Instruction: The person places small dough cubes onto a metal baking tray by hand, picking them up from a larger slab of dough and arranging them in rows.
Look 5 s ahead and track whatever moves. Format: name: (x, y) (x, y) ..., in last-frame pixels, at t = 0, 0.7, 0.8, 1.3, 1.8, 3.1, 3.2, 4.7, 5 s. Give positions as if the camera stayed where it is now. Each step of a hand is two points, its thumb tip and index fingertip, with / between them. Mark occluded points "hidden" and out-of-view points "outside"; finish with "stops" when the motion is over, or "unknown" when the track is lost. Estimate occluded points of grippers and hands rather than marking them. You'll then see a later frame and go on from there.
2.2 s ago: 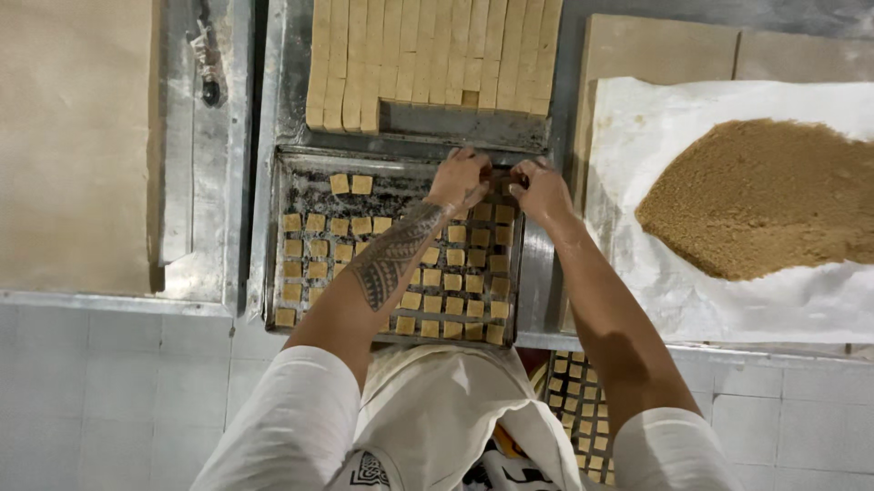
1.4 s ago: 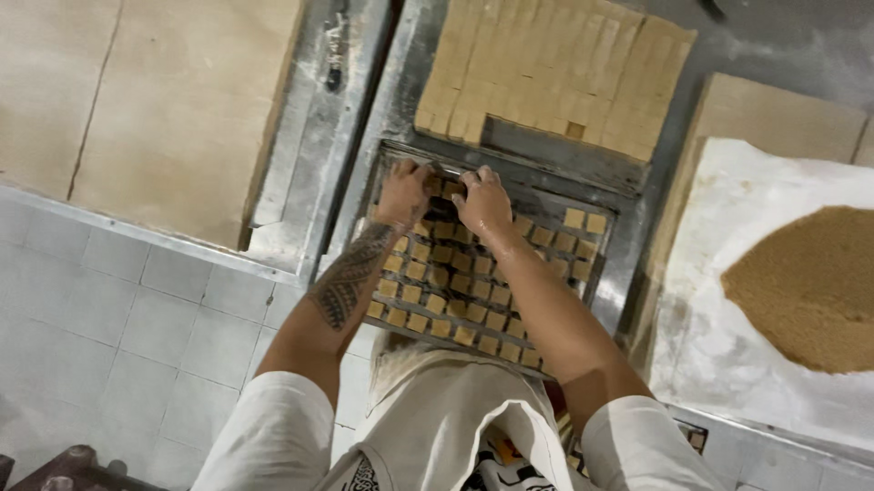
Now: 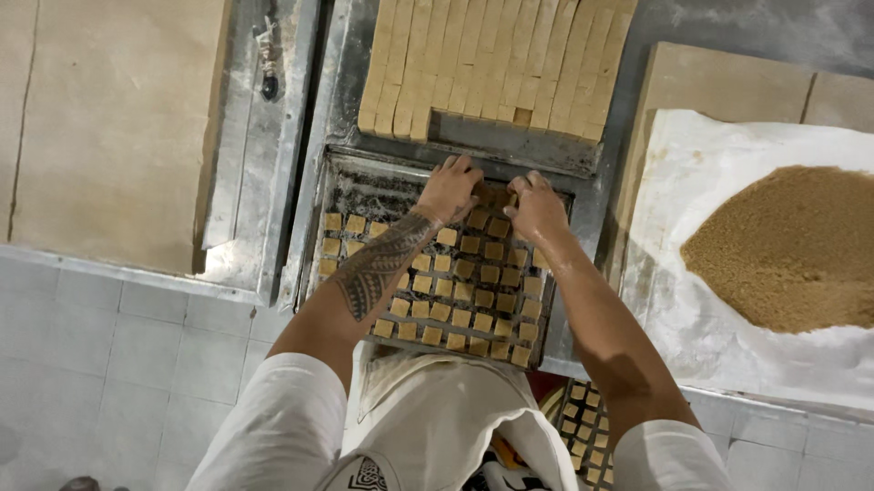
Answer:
small dough cube: hidden hidden hidden hidden (467, 116) (415, 163) (445, 174) hidden hidden
left hand: (473, 200)/(476, 179) (369, 166)/(367, 158) (357, 166)/(356, 160) (330, 183)/(333, 178) (325, 197)/(328, 190) (376, 167)/(372, 160) (388, 167)/(383, 167) (375, 171)/(380, 157) (380, 169)/(378, 165)
right hand: (506, 213)/(514, 191) (449, 123)/(461, 125) (450, 117)/(464, 121) (481, 113)/(494, 122) (468, 111)/(477, 123) (416, 166)/(424, 158) (445, 172)/(456, 167) (404, 168)/(403, 153) (412, 171)/(411, 161)

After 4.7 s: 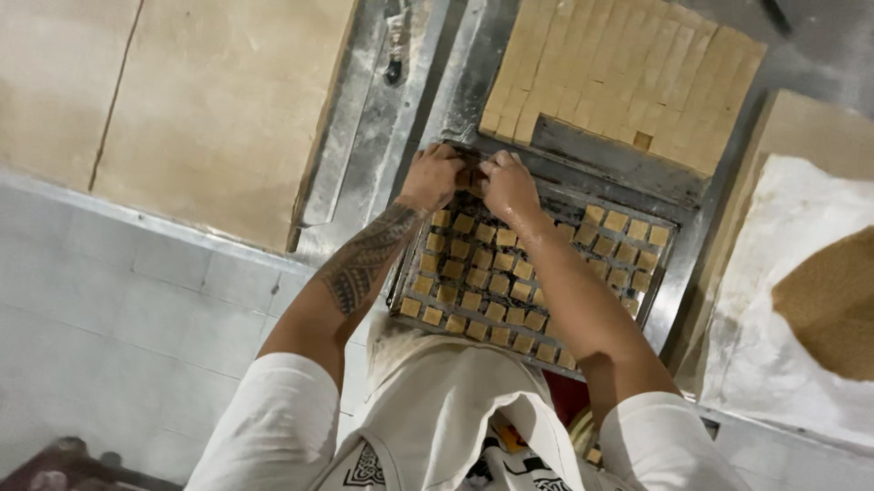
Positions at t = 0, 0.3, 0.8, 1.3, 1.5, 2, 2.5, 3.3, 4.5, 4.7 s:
left hand: (455, 182)/(461, 169) (463, 182)/(461, 178) (533, 204)/(535, 193) (526, 206)/(536, 185) (489, 201)/(489, 177) (471, 192)/(469, 188) (501, 187)/(492, 186) (457, 184)/(460, 176) (523, 204)/(532, 195) (501, 195)/(505, 182)
right hand: (483, 184)/(484, 169) (494, 190)/(496, 181) (565, 212)/(574, 203) (557, 216)/(568, 197) (526, 204)/(532, 190) (496, 194)/(501, 186) (532, 229)/(539, 228) (522, 213)/(533, 188) (539, 233)/(545, 220) (528, 220)/(539, 202)

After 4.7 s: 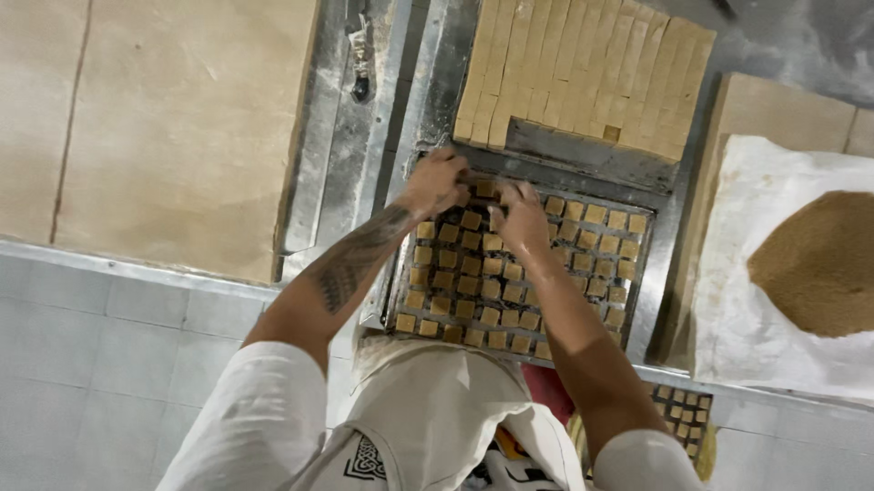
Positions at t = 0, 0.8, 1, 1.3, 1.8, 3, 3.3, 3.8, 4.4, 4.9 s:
small dough cube: hidden hidden hidden (444, 181) (456, 181) (453, 175) (453, 175) (453, 175) (451, 174) (427, 170)
left hand: (463, 186)/(465, 174) (440, 194)/(444, 189) (440, 195)/(446, 186) (448, 183)/(443, 181) (453, 178)/(445, 184) (436, 197)/(434, 197) (433, 196)/(447, 180) (433, 200)/(446, 175) (441, 180)/(449, 158) (441, 178)/(439, 157)
right hand: (492, 208)/(500, 189) (471, 195)/(474, 185) (464, 202)/(472, 187) (482, 184)/(488, 182) (483, 188)/(489, 186) (464, 211)/(468, 204) (464, 206)/(469, 182) (463, 217)/(465, 201) (477, 187)/(477, 161) (469, 185)/(477, 161)

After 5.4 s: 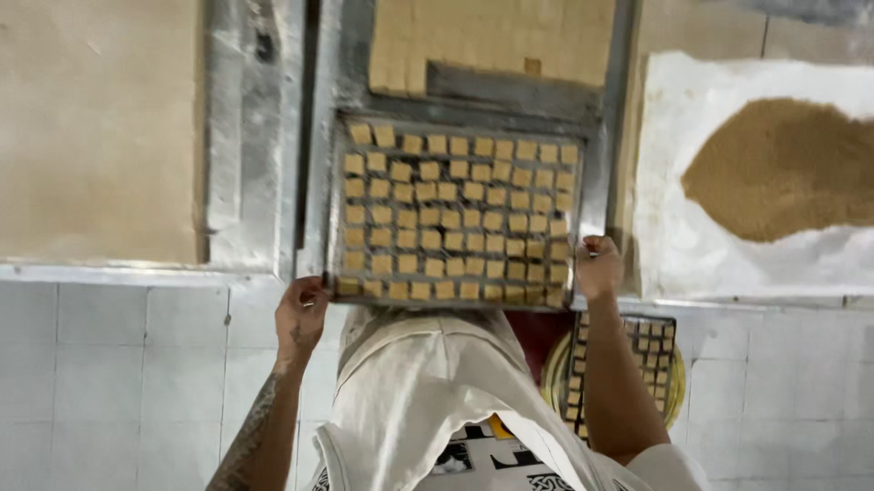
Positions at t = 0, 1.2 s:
left hand: (324, 288)/(318, 278) (362, 325)/(371, 322)
right hand: (584, 243)/(588, 236) (584, 283)/(587, 265)

